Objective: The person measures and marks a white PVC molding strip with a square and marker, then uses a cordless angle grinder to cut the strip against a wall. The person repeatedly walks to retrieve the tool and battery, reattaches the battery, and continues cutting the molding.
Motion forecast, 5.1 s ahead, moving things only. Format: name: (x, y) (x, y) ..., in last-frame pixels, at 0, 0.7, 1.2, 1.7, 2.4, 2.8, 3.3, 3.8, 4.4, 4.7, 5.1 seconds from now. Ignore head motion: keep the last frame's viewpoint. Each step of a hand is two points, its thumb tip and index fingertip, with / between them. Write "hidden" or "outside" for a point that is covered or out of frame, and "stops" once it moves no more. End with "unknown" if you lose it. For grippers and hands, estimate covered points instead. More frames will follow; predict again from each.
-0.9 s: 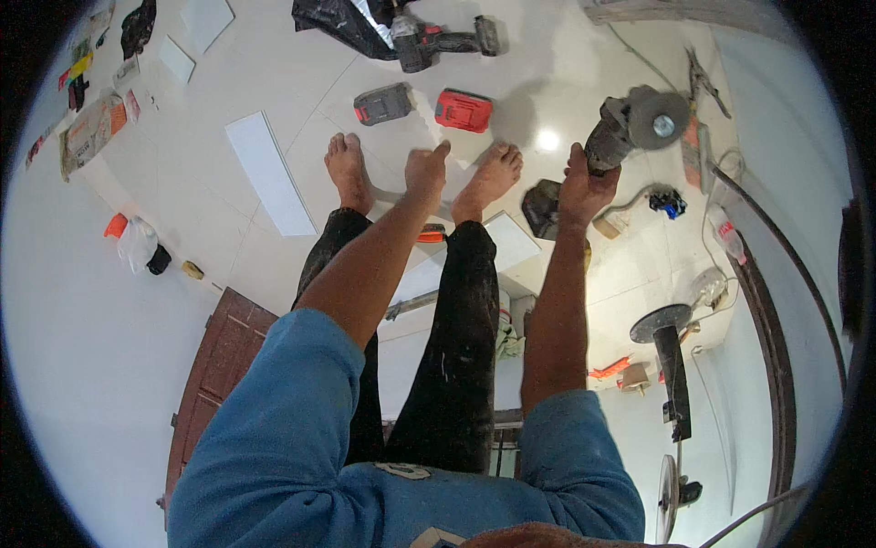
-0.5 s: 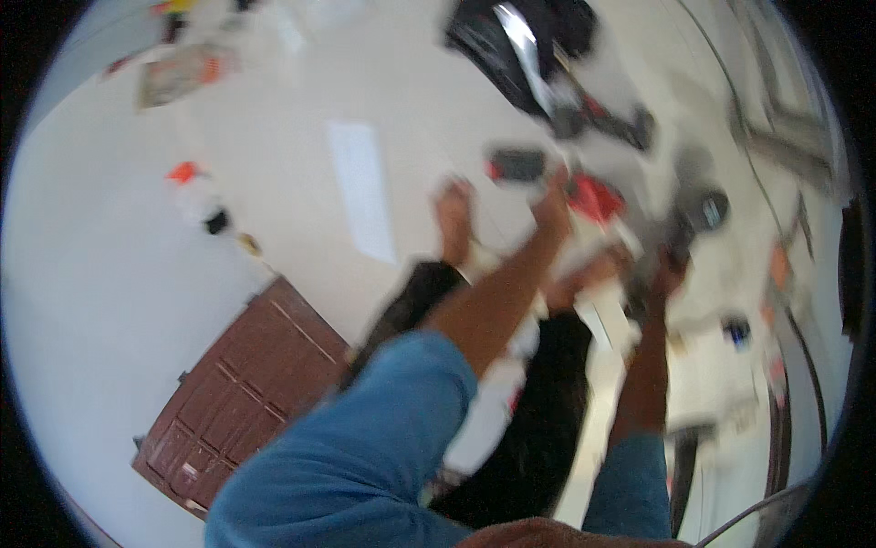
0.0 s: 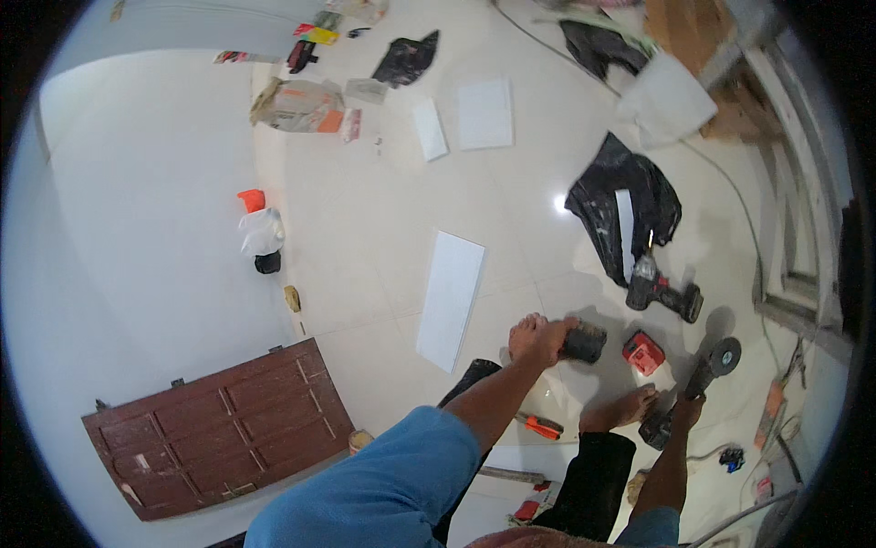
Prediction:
cordless angle grinder: (693, 388) outside outside hidden hidden hidden hidden hidden hidden hidden hidden
black battery pack with red button: (580, 342) (326, 439) (158, 274) (161, 224) (197, 177) (238, 53) outside outside (359, 114) (239, 161) (163, 223)
left hand: (569, 330)/(561, 316) (334, 398)/(356, 414) (149, 279)/(181, 255) (152, 223)/(172, 205) (187, 184)/(215, 169) (223, 53)/(290, 47) outside outside (368, 106)/(388, 113) (233, 156)/(256, 149) (162, 230)/(177, 210)
right hand: (683, 389)/(699, 392) (320, 444)/(346, 407) (158, 248)/(192, 253) (167, 193)/(191, 198) (398, 124)/(426, 121) (469, 1)/(486, 7) outside outside outside (525, 48)/(540, 39) (272, 106)/(285, 103)

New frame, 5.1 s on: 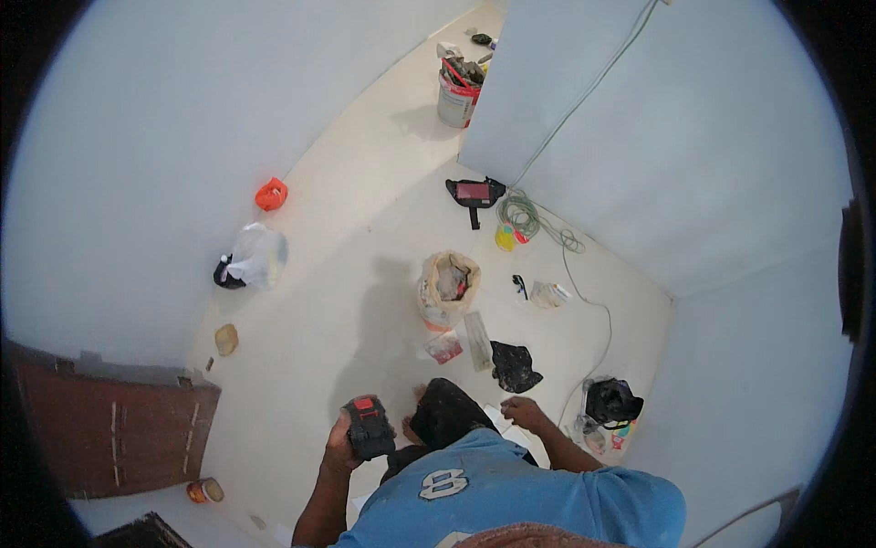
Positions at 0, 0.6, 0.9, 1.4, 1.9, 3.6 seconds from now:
black battery pack with red button: (368, 426) (258, 213) (284, 108) (359, 13) outside (519, 17)
left hand: (339, 407)/(373, 399) (230, 197)/(263, 196) (264, 94)/(293, 101) (349, 3)/(368, 11) outside (520, 18)/(521, 25)
right hand: (504, 413)/(504, 411) (374, 205)/(378, 202) (390, 158)/(395, 159) (419, 116)/(420, 123) (451, 39)/(453, 44) (527, 61)/(527, 64)

